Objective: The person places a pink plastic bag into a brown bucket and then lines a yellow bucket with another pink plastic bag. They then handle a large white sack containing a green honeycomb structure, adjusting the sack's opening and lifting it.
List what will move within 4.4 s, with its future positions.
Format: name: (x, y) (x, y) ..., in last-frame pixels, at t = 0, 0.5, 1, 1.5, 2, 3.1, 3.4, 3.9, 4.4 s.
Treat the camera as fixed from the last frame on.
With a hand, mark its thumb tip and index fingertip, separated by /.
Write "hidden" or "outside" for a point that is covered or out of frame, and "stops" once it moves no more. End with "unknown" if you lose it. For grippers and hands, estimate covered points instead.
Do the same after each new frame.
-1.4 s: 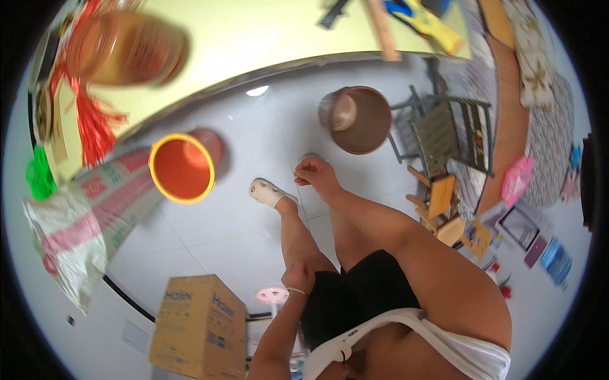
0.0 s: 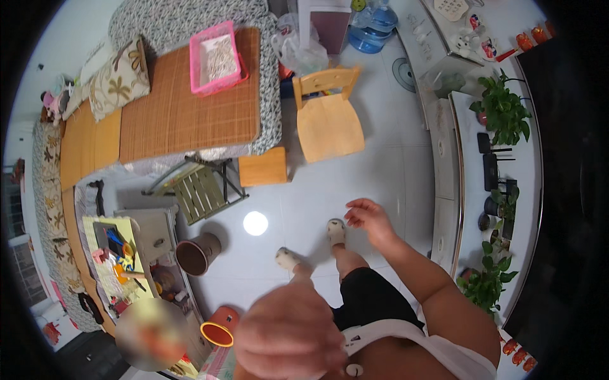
pink plastic bag: hidden hidden hidden hidden hidden (300, 67) (298, 49) (308, 55) (318, 86)
water dispenser cabinet door: (304, 21) (304, 21) (311, 0) outside stops
translucent white plastic bag: (300, 52) (300, 52) (300, 52) (295, 49) (298, 35) stops
left hand: (328, 333)/(326, 333) (317, 91)/(315, 78) (317, 75)/(308, 67) (289, 63)/(287, 67) (305, 65)/(298, 65) (302, 73)/(299, 74) (326, 55)/(324, 55) (291, 69)/(287, 63) (297, 84)/(298, 83)
right hand: (353, 211)/(348, 208) (346, 116)/(340, 115) (304, 22)/(306, 16) (334, 38)/(329, 38) (310, 60)/(302, 54) (295, 53)/(294, 59) (290, 59)/(293, 63) (293, 78)/(290, 78) (292, 73)/(291, 73)

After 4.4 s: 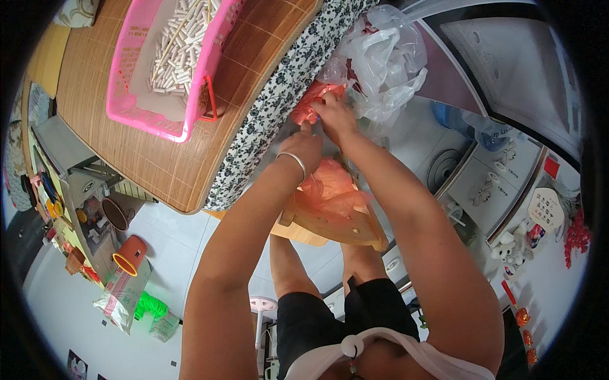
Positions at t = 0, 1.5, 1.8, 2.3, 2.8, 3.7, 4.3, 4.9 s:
pink plastic bag: (328, 188) (304, 170) (288, 186) (210, 278) (177, 329) (174, 324) (129, 299) (121, 259)
pink plastic bag: hidden (314, 103) (299, 120) (208, 183) (153, 277) (167, 321) (116, 277) (102, 235)
left hand: (306, 155)/(311, 146) (291, 129)/(290, 121) (259, 163)/(261, 152) (158, 286)/(170, 266) (148, 336)/(154, 320) (161, 314)/(162, 315) (121, 291)/(121, 289) (118, 258)/(116, 257)
right hand: (322, 110)/(320, 107) (312, 126)/(308, 108) (329, 89)/(329, 82) (301, 125)/(299, 126) (169, 271)/(168, 266) (152, 318)/(153, 314) (119, 280)/(121, 275) (89, 217)/(90, 216)

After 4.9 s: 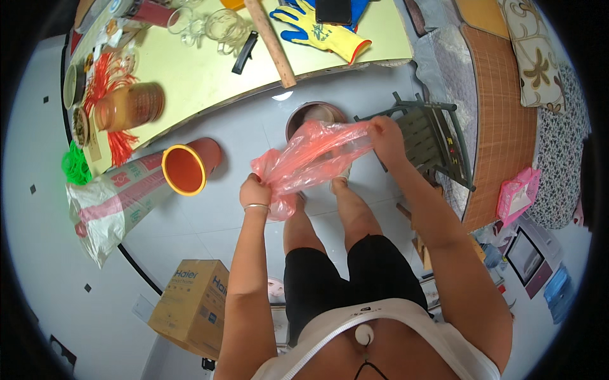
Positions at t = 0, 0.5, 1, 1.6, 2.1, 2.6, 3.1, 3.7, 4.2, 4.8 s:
pink plastic bag: (274, 190) (301, 176) (280, 170) (294, 174) (306, 168) (284, 160) (281, 148) (284, 146) (272, 130) (305, 165)
pink plastic bag: (319, 152) (324, 146) (318, 144) (312, 138) (323, 137) (314, 140) (312, 138) (321, 130) stops
left hand: (269, 186)/(254, 177) (297, 159)/(299, 134) (271, 163)/(272, 144) (287, 150)/(292, 139) (310, 140)/(307, 136) (282, 136)/(279, 136) (271, 138)/(271, 134) (288, 121)/(296, 109) (298, 145)/(298, 136) (300, 148)/(300, 146)
right hand: (369, 132)/(367, 131) (311, 160)/(308, 149) (367, 151)/(362, 134) (326, 134)/(321, 130) (359, 129)/(363, 128) (335, 139)/(342, 139) (336, 136)/(336, 134) (350, 115)/(350, 111) (331, 163)/(332, 150) (334, 176)/(332, 174)

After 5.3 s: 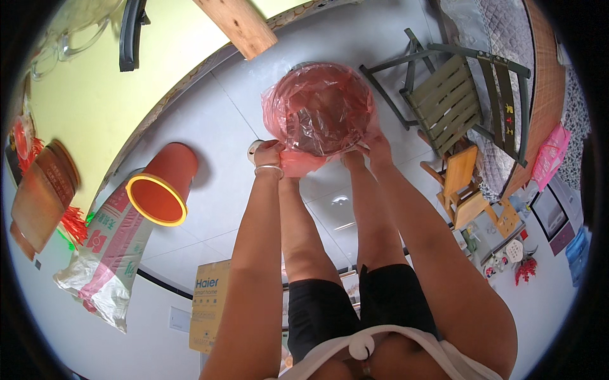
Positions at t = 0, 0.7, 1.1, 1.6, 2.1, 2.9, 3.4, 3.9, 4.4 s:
pink plastic bag: (300, 164) (257, 101) (264, 105) (290, 155) (302, 162) (310, 162) (280, 146) (246, 230) (188, 266)
pink plastic bag: (320, 109) (331, 109) (328, 114) (331, 116) (338, 115) (335, 106) (324, 75) stops
brown bucket: (320, 110) (320, 110) (320, 110) (332, 117) (339, 116) (335, 106) (326, 67) stops
left hand: (279, 143)/(277, 141) (286, 110)/(277, 117) (281, 122)/(280, 116) (286, 124)/(285, 118) (294, 131)/(294, 135) (303, 138)/(296, 133) (235, 160)/(255, 152) (272, 275)/(274, 277) (173, 271)/(172, 252)
right hand: (368, 135)/(366, 133) (368, 120)/(375, 119) (370, 122)/(375, 120) (376, 122)/(377, 123) (390, 124)/(377, 125) (360, 132)/(353, 131) (339, 125)/(334, 139) (249, 214)/(249, 204) (183, 251)/(180, 234)

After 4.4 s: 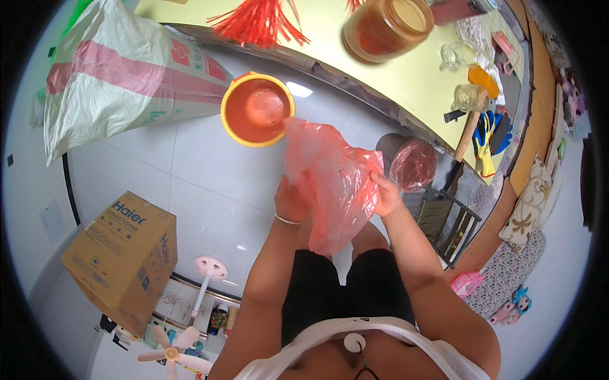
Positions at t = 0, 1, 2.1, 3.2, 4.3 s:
pink plastic bag: (329, 182) (283, 147) (251, 135) (252, 128) (254, 112)
left hand: (286, 174)/(312, 162) (283, 173)/(278, 174) (203, 147)/(206, 143) (212, 147)/(207, 135) (225, 126)/(228, 121)
right hand: (372, 172)/(357, 162) (327, 155)/(326, 151) (302, 121)/(297, 112) (306, 121)/(299, 99) (287, 102)/(283, 99)

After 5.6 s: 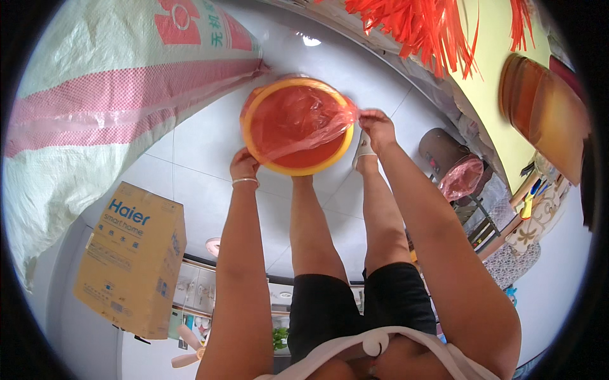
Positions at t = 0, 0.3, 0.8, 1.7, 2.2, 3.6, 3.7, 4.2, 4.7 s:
pink plastic bag: (300, 122) (288, 124) (294, 124) (296, 125) (297, 125) (315, 135) stops
orange bucket with yellow rim: (298, 125) (291, 128) (291, 128) (296, 125) (297, 125) (315, 131) (317, 132) (317, 131) (312, 125)
left hand: (250, 157)/(246, 147) (294, 162)/(287, 156) (301, 162)/(301, 163) (290, 177)/(288, 173) (248, 164)/(245, 162) (280, 156)/(269, 153) (276, 137)/(267, 128) (277, 120)/(274, 113) (272, 124)/(264, 119)
right hand: (364, 121)/(360, 110) (337, 131)/(325, 122) (352, 136)/(351, 131) (339, 154)/(337, 149) (355, 136)/(354, 134) (358, 127)/(363, 120) (359, 129)/(363, 120) (357, 134)/(364, 128) (351, 131)/(359, 127)

